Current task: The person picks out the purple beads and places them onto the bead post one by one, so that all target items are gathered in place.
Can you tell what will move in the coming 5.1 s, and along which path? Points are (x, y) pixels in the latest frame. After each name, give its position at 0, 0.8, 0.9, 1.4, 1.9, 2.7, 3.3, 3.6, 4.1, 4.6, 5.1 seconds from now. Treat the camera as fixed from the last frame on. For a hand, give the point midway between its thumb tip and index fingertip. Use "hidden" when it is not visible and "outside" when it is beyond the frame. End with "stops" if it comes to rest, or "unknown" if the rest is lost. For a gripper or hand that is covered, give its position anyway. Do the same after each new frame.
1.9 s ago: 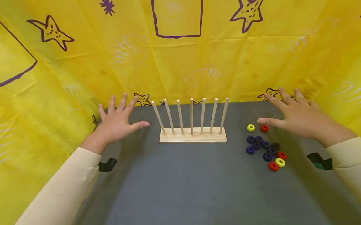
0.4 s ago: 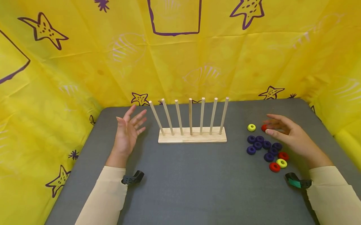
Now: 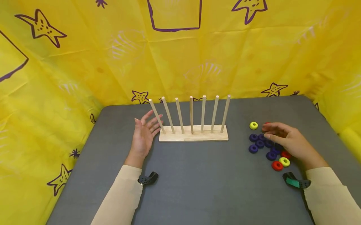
purple bead: (262, 137) (263, 136) (263, 136) (264, 133) (265, 128) (252, 122) (244, 102) (237, 96) (231, 94) (230, 93) (222, 131)
left hand: (143, 114) (160, 123) stops
right hand: (263, 132) (259, 136) (259, 136) (260, 134) (262, 128) (249, 125) (241, 104) (234, 98) (227, 95) (227, 94) (225, 98)

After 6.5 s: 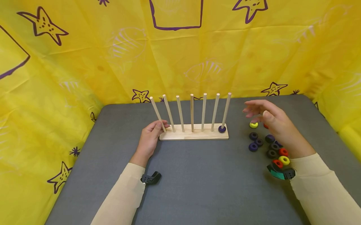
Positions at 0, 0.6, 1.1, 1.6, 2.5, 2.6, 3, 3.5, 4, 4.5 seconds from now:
purple bead: (270, 139) (270, 139) (270, 139) (270, 139) (269, 136) (270, 136) (270, 135) (271, 131) (268, 127) (264, 123)
right hand: (252, 106) (272, 116) (273, 124) (268, 132) (265, 135) (265, 134) (266, 133) (267, 131) (265, 127) (260, 124)

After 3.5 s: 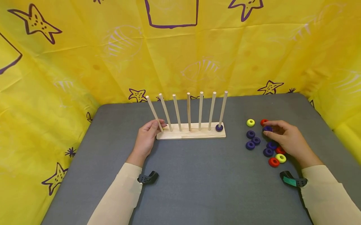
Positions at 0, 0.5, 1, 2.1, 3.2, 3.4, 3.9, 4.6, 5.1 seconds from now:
purple bead: (267, 129) (264, 125) (261, 121) (241, 97) (229, 90) (228, 90) (220, 125) stops
right hand: (264, 129) (261, 125) (257, 123) (237, 99) (225, 89) (224, 90) (225, 91) (239, 97) (256, 107)

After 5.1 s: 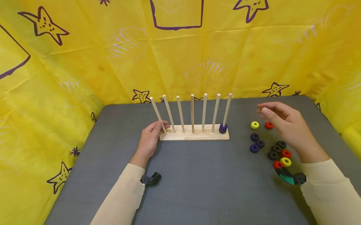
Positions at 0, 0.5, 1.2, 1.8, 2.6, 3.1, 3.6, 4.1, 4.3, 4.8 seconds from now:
purple bead: (281, 145) (281, 145) (281, 145) (281, 145) (284, 141) (283, 139) (283, 137) (283, 132) (282, 129) (275, 127)
right hand: (260, 109) (274, 119) (283, 133) (281, 139) (282, 141) (281, 139) (281, 137) (281, 133) (281, 130) (272, 129)

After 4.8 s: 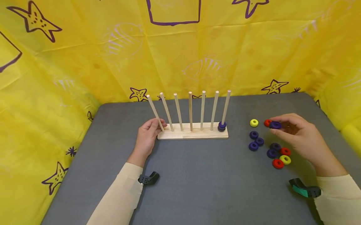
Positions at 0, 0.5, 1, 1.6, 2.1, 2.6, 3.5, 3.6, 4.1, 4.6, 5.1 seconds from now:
purple bead: (275, 125) (260, 115) (246, 100) (230, 90) (230, 90) (230, 91) (223, 122) stops
right hand: (272, 127) (258, 117) (243, 102) (227, 91) (226, 90) (226, 91) (232, 90) (236, 90) (253, 98) (263, 109) (268, 115)

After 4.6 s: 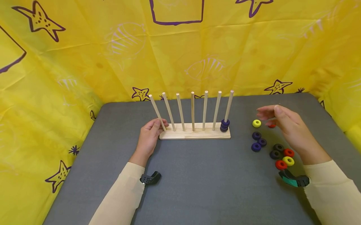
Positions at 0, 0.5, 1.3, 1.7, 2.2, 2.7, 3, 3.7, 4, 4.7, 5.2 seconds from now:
purple bead: (257, 136) (257, 136) (257, 136) (257, 135) (260, 135) (260, 135) (260, 134) (261, 131) (261, 130) (260, 127) (258, 124)
right hand: (266, 110) (272, 116) (259, 130) (255, 135) (255, 135) (255, 135) (256, 135) (259, 132) (259, 132) (257, 128) (255, 126)

